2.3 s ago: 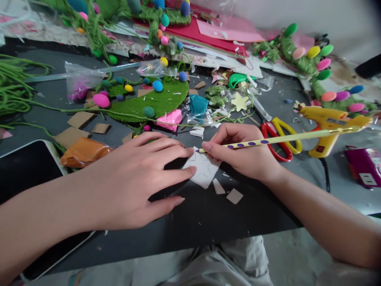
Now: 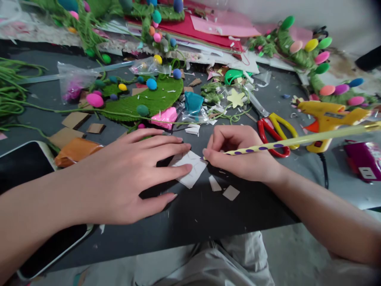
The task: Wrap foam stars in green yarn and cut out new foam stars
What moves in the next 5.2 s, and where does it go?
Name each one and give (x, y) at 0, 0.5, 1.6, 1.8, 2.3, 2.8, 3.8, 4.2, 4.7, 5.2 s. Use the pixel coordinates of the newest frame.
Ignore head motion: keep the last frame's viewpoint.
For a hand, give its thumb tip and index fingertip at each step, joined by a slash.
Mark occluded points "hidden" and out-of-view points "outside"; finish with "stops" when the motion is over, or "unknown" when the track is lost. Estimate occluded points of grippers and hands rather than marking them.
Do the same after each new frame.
yellow pencil with purple dots: (289, 142) (286, 135) (284, 137) (285, 138) (284, 133) (283, 134) (282, 132) (280, 131) (279, 134) (280, 129)

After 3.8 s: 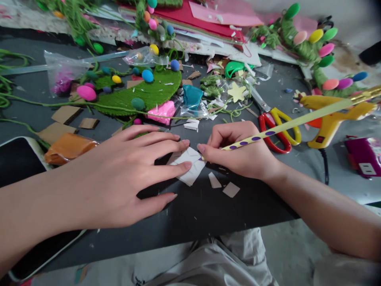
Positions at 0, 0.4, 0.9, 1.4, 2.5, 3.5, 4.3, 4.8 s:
white square with a drawn star: (189, 165) (189, 166) (189, 166) (190, 165) (187, 157) stops
left hand: (172, 186)/(190, 170) (172, 186)/(191, 169) (172, 186)/(191, 169) (172, 187)/(190, 169) (175, 166)/(183, 157) stops

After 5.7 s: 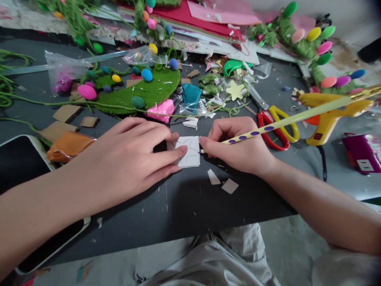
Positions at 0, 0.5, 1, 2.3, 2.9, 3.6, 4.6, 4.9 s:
right hand: (199, 142)/(215, 151) (195, 145)/(214, 153) (198, 140)/(212, 148) (194, 142)/(214, 150) (195, 143)/(216, 151) (195, 140)/(218, 148) (190, 146)/(210, 153) (191, 148)/(210, 154)

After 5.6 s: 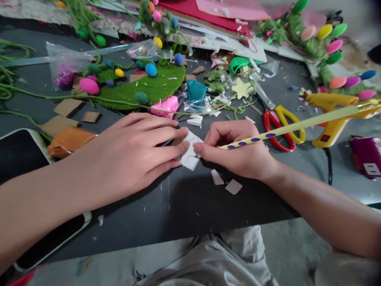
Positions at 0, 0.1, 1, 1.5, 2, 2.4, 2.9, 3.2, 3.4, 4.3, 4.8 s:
left hand: (177, 158)/(191, 149) (177, 158)/(192, 149) (177, 158)/(191, 150) (177, 159)/(190, 149) (177, 158)/(193, 152) (179, 159)/(190, 151) (173, 161)/(181, 143) (175, 158)/(178, 144) (177, 159)/(180, 145) (179, 157)/(177, 149) (175, 155)/(175, 150)
right hand: (195, 149)/(214, 155) (195, 149)/(215, 156) (188, 152)/(215, 157) (191, 146)/(215, 154) (190, 146)/(216, 153) (191, 148)/(217, 154) (193, 142)/(217, 148) (192, 151)/(211, 156) (196, 146)/(212, 153) (195, 148)/(213, 157) (190, 153)/(210, 158)

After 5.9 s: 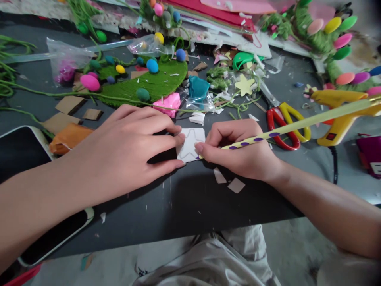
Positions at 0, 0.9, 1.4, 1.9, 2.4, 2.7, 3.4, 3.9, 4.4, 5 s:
white square with a drawn star: (191, 145) (191, 145) (191, 145) (191, 145) (191, 145) (191, 146) (195, 131) (266, 104) (238, 85) (229, 38)
yellow pencil with purple dots: (288, 129) (290, 128) (291, 129) (290, 130) (291, 128) (293, 126) (237, 129) stops
scissors with red and yellow handles: (277, 109) (277, 109) (277, 109) (277, 109) (277, 109) (277, 109) (277, 109) (277, 109) (289, 97) (282, 117)
left hand: (178, 154)/(177, 149) (182, 157)/(179, 149) (183, 159)/(179, 150) (183, 157)/(180, 149) (182, 158)/(180, 150) (182, 162)/(182, 150) (196, 123)/(200, 117) (282, 95)/(268, 75) (240, 71)/(231, 58) (225, 4)/outside
right hand: (193, 152)/(215, 158) (198, 148)/(219, 157) (197, 148)/(217, 157) (199, 146)/(218, 157) (197, 148)/(217, 157) (195, 145)/(217, 153) (294, 72)/(273, 61) (297, 109)/(306, 110) (297, 112)/(301, 110) (273, 136)/(284, 130)

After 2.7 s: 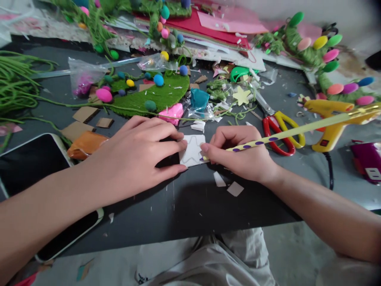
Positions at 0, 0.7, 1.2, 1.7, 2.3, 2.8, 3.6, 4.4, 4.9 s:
white square with a drawn star: (193, 151) (197, 139) (259, 115) (235, 98) (225, 62) (226, 65) (230, 72) (234, 65) (236, 64)
yellow pencil with purple dots: (287, 133) (236, 136) stops
scissors with red and yellow handles: (273, 117) (273, 117) (273, 117) (283, 106) (276, 125) (277, 127) (273, 130) (277, 126) (278, 127)
left hand: (185, 166)/(185, 155) (198, 131)/(202, 126) (272, 108)/(260, 91) (236, 86)/(228, 74) (221, 39)/(211, 22) (223, 43)/(214, 25) (232, 54)/(219, 34) (243, 71)/(230, 26) (243, 72)/(230, 24)
right hand: (197, 150)/(217, 158) (283, 88)/(264, 78) (289, 118)/(298, 118) (291, 120)/(295, 118) (269, 142)/(279, 137) (266, 147)/(273, 143) (264, 146)/(274, 146) (269, 144)/(275, 144) (272, 143)/(276, 143)

